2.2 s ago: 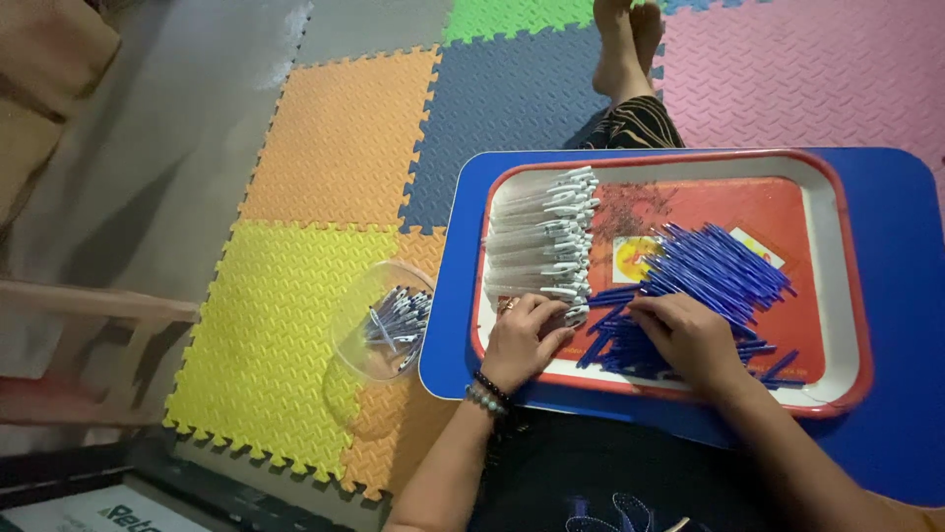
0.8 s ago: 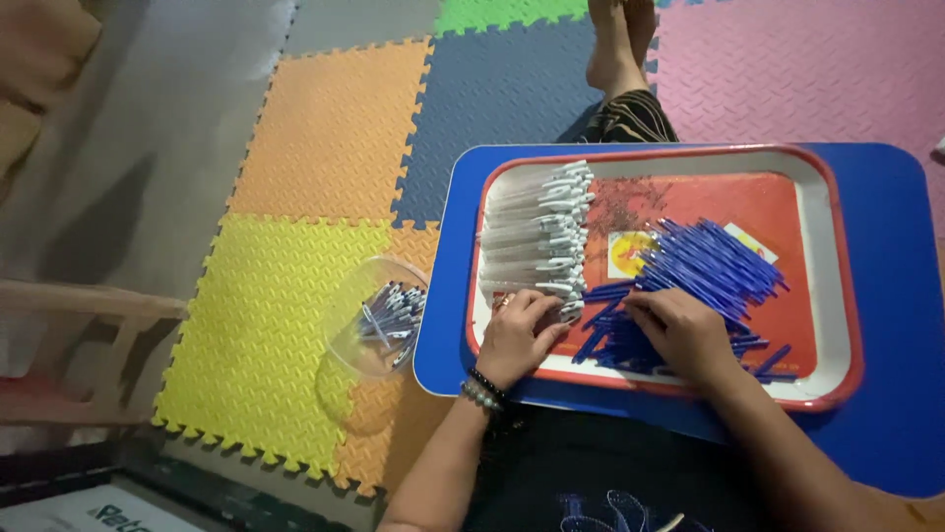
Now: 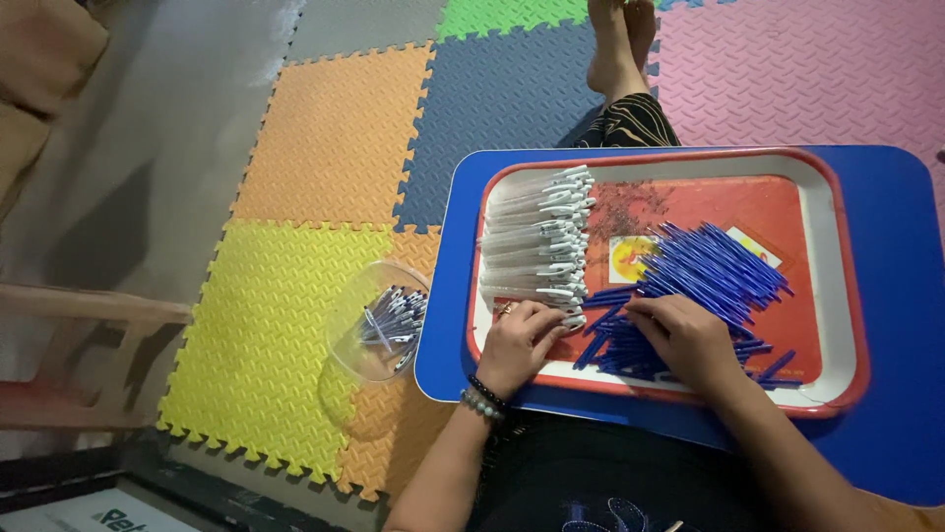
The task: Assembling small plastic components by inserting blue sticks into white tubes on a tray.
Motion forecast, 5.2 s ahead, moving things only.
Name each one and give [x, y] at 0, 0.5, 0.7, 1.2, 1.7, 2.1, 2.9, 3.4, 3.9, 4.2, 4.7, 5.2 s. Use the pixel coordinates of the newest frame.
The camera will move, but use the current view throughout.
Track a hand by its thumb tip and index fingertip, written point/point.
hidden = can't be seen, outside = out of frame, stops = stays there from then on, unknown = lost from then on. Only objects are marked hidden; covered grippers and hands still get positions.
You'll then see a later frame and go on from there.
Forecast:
white and clear pen tube: [570, 321] [614, 321] [609, 333] [607, 339] [610, 341] [599, 331] [597, 325] [594, 323] [594, 320] [592, 322] [594, 324] [599, 328]
long thin blue refill stick: hidden hidden hidden hidden hidden hidden hidden [699, 298] [657, 312] stops
left hand: [566, 330]/[567, 318] [606, 346]/[626, 320] [602, 350]/[625, 322] [607, 350]/[620, 326] [608, 350]/[618, 329] [600, 343]/[606, 320] [592, 332]/[607, 313] [590, 328]/[605, 312] [588, 329]/[602, 309] [585, 332]/[596, 309] [590, 334]/[599, 311] [595, 337]/[604, 313]
right hand: [630, 314]/[629, 304] [640, 318]/[638, 317] [624, 329]/[627, 326] [629, 335]/[629, 331] [625, 339]/[624, 334] [655, 315]/[651, 307] [709, 308]/[715, 300] [719, 294]/[716, 289] [706, 313]/[704, 310] stops

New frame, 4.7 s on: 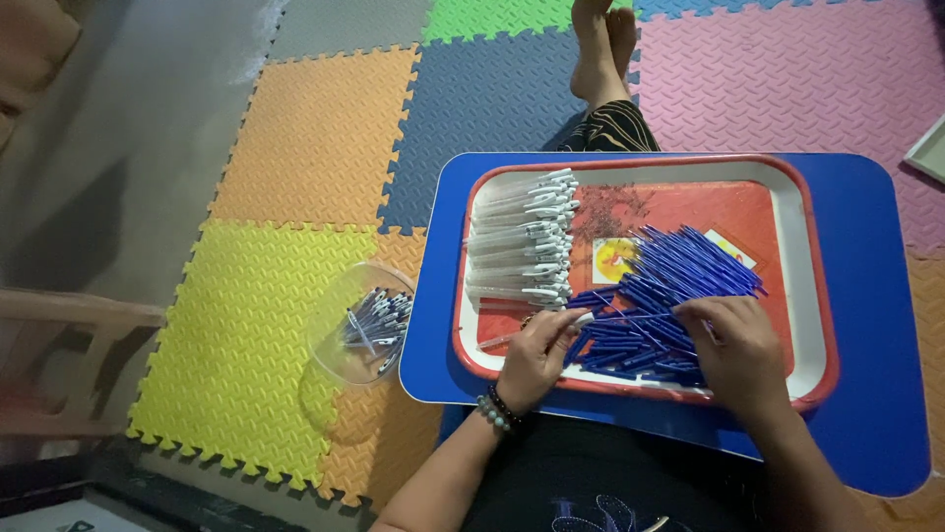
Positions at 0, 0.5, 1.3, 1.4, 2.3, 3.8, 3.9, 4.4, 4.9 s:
long thin blue refill stick: [635, 316] [637, 315] [598, 323] hidden hidden hidden hidden hidden hidden
right hand: [683, 319]/[681, 309] [685, 316]/[683, 308] [611, 334]/[605, 322] [620, 338]/[614, 326] [639, 329]/[623, 299] [623, 330]/[615, 319] [624, 330]/[616, 319] [632, 324]/[623, 313] [626, 326]/[617, 309]

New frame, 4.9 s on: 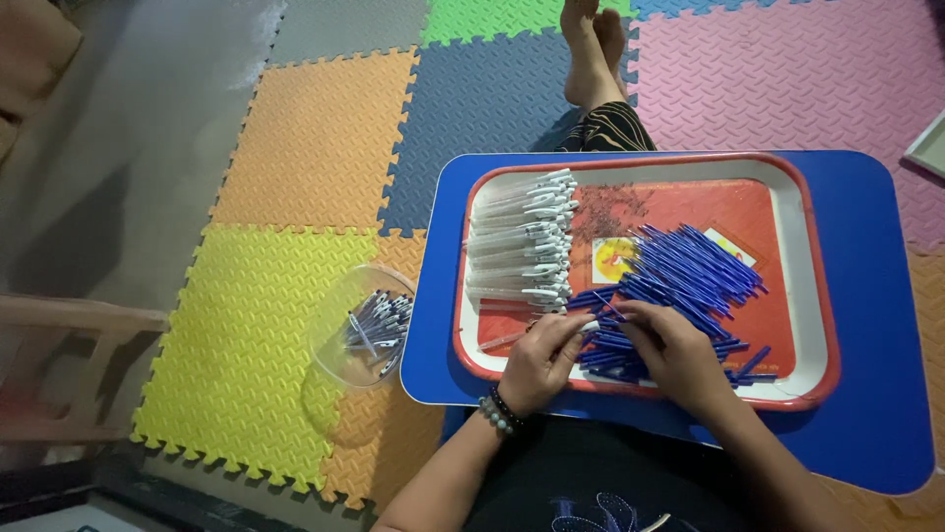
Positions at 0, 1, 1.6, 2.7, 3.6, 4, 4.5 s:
white and clear pen tube: [586, 328] [593, 336] [592, 332] [599, 316] [599, 317] [601, 318] [605, 322]
short blue plastic plunger: [613, 316] [607, 330] [616, 316] [629, 300] [629, 301] [629, 305] [630, 314]
right hand: [627, 327]/[617, 309] [614, 331]/[612, 325] [610, 327]/[612, 297] [635, 291]/[640, 270] [640, 288]/[636, 287] [641, 295]/[632, 287] [630, 314]/[624, 305]

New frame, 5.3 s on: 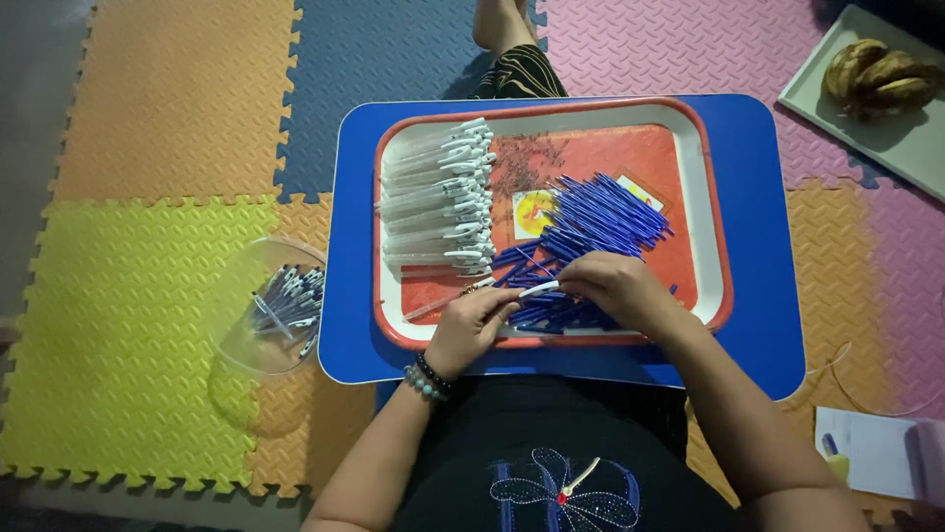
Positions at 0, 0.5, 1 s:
left hand: [515, 305]/[524, 295] [513, 302]/[520, 288] [257, 298]/[247, 288]

